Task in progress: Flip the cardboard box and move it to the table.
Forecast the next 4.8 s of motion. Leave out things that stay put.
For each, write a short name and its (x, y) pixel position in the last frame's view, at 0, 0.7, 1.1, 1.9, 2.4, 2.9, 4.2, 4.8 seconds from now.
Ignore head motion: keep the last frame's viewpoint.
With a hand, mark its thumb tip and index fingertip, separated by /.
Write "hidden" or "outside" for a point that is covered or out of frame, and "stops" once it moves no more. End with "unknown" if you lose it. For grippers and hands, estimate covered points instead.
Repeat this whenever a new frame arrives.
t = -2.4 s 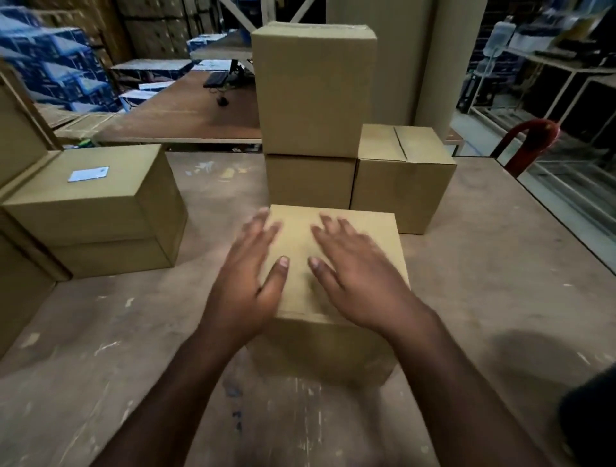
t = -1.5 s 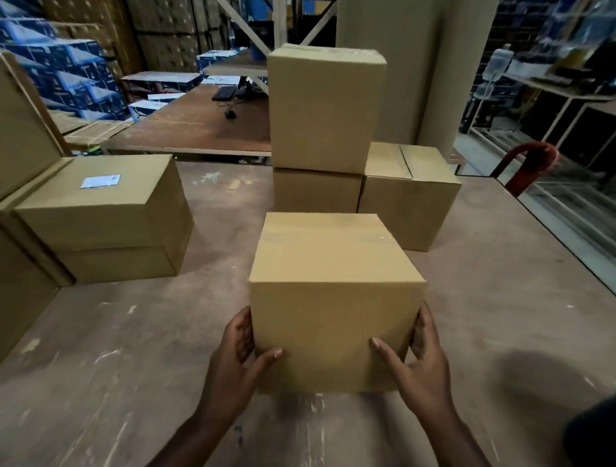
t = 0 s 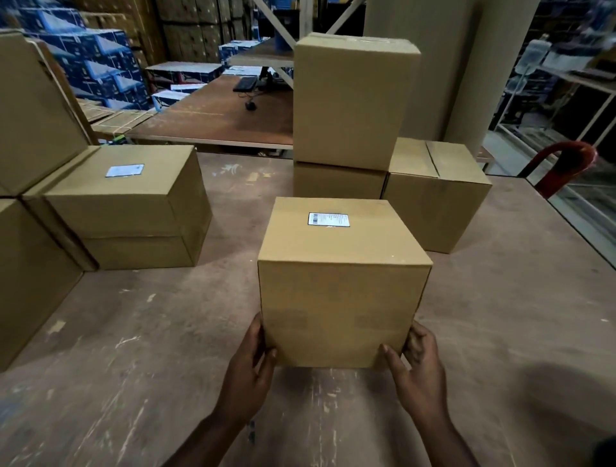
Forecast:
brown cardboard box: (341, 282) (339, 286) (339, 288) (315, 305) (300, 313) stops
white barcode label: (329, 220) (330, 242) (330, 243) (310, 256) (305, 265) stops
left hand: (271, 349)/(263, 310) (290, 325)/(267, 293) (279, 300)/(266, 278) (272, 281)/(238, 243) (288, 261)/(282, 240) (300, 258)/(300, 245) (295, 256)/(297, 242) (295, 251)/(297, 239)
right hand: (385, 352)/(404, 324) (386, 336)/(405, 313) (422, 310)/(425, 277) (387, 258)/(403, 274) (345, 278)/(357, 269) (306, 254)/(318, 250) (321, 248)/(318, 245) (316, 243)/(316, 229)

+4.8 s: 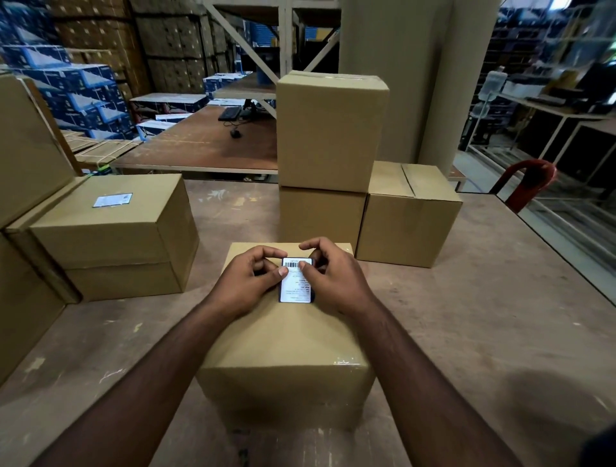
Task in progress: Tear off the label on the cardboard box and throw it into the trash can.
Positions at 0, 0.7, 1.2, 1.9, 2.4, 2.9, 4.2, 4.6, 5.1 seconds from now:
brown cardboard box: (289, 335) (289, 335) (289, 335) (289, 335) (289, 335) (289, 335) (292, 328) (293, 329) (304, 323)
white barcode label: (296, 280) (332, 286) (533, 373) outside outside outside hidden hidden hidden
left hand: (284, 271)/(285, 259) (320, 276)/(322, 272) (521, 364)/(523, 360) outside outside outside (246, 309)/(237, 280) (241, 313)/(215, 282) (240, 366)/(235, 347)
right hand: (303, 263)/(302, 249) (349, 281)/(350, 265) (545, 383)/(548, 362) outside outside outside (263, 315)/(264, 279) (346, 296)/(358, 264) (365, 379)/(367, 352)

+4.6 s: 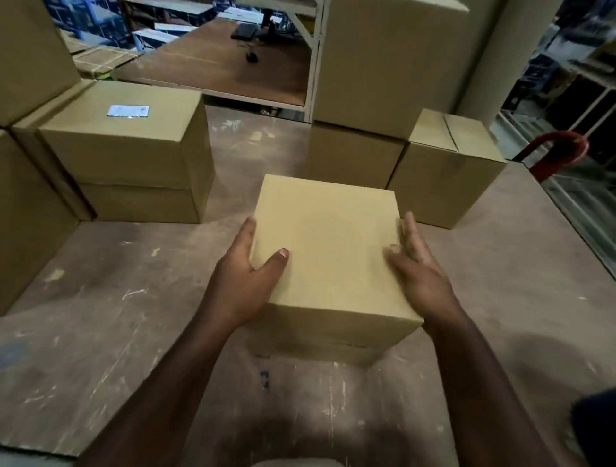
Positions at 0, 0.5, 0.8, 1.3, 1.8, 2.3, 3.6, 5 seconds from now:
brown cardboard box: (327, 270) (335, 265) (403, 265) (418, 284) (518, 210) (609, 76) (514, 82) (515, 81)
left hand: (284, 246)/(254, 212) (277, 298)/(268, 280) (336, 316)/(317, 255) (345, 338)/(349, 310) (418, 268)/(420, 246) (501, 137)/(496, 122) (449, 66)/outside (371, 231)/(373, 210)
right hand: (393, 243)/(407, 212) (405, 323)/(401, 299) (530, 332)/(508, 295) (436, 373)/(451, 348) (532, 305)/(558, 281) (615, 148)/outside (514, 139)/(523, 121) (409, 218)/(418, 190)

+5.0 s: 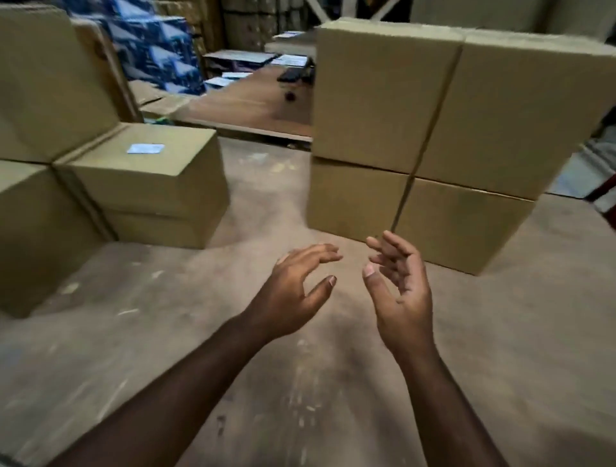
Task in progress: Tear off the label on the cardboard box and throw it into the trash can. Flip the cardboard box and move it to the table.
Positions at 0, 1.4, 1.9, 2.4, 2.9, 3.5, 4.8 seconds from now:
brown cardboard box: (38, 234) outside outside (119, 296) (234, 305) (244, 301) (227, 314)
white barcode label: hidden outside outside (163, 257) (262, 260) (261, 260) (247, 273)
left hand: (332, 278)/(339, 254) outside outside (81, 306)/(77, 292) (222, 262)/(223, 237) (229, 284)/(248, 242) (234, 273)/(246, 249)
right hand: (368, 268)/(385, 236) outside outside (199, 334)/(196, 321) (302, 339)/(314, 317) (322, 285)/(343, 293) (259, 258)/(263, 250)

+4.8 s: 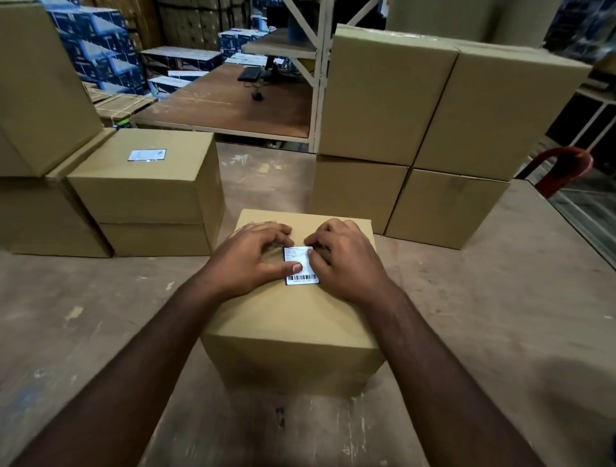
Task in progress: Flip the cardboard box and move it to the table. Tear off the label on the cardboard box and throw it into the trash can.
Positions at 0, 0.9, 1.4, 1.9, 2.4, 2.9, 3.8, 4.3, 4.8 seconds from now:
white barcode label: (301, 266) (304, 264) (298, 260) (300, 251) (344, 254) (596, 367) outside hidden hidden
left hand: (298, 266)/(293, 244) (289, 251)/(290, 241) (284, 243)/(280, 256) (281, 239)/(280, 247) (315, 249)/(315, 241) (567, 343)/(562, 342) outside outside outside
right hand: (313, 250)/(309, 243) (311, 248)/(309, 245) (315, 243)/(311, 235) (311, 239)/(318, 251) (364, 253)/(362, 258) outside outside outside outside

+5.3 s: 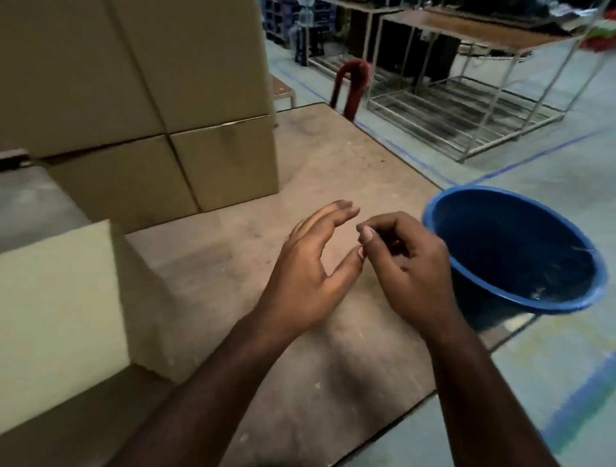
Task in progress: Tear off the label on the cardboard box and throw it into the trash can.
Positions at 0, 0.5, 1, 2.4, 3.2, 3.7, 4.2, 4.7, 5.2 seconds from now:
brown cardboard box: (77, 342) (77, 342) (99, 339) (74, 293) (126, 271) (135, 260) (134, 236) (131, 233) (139, 231)
left hand: (358, 249)/(354, 208) outside outside outside outside (42, 308)/outside (57, 268)/(11, 225) (57, 262)/(18, 219) (63, 257)/(29, 216)
right hand: (369, 229)/(364, 229) outside (41, 290)/(72, 242) (121, 312)/(157, 267) (147, 312)/(161, 249) (153, 272)/(154, 225) (150, 236)/(161, 194) (147, 234)/(160, 192) (154, 230)/(167, 191)

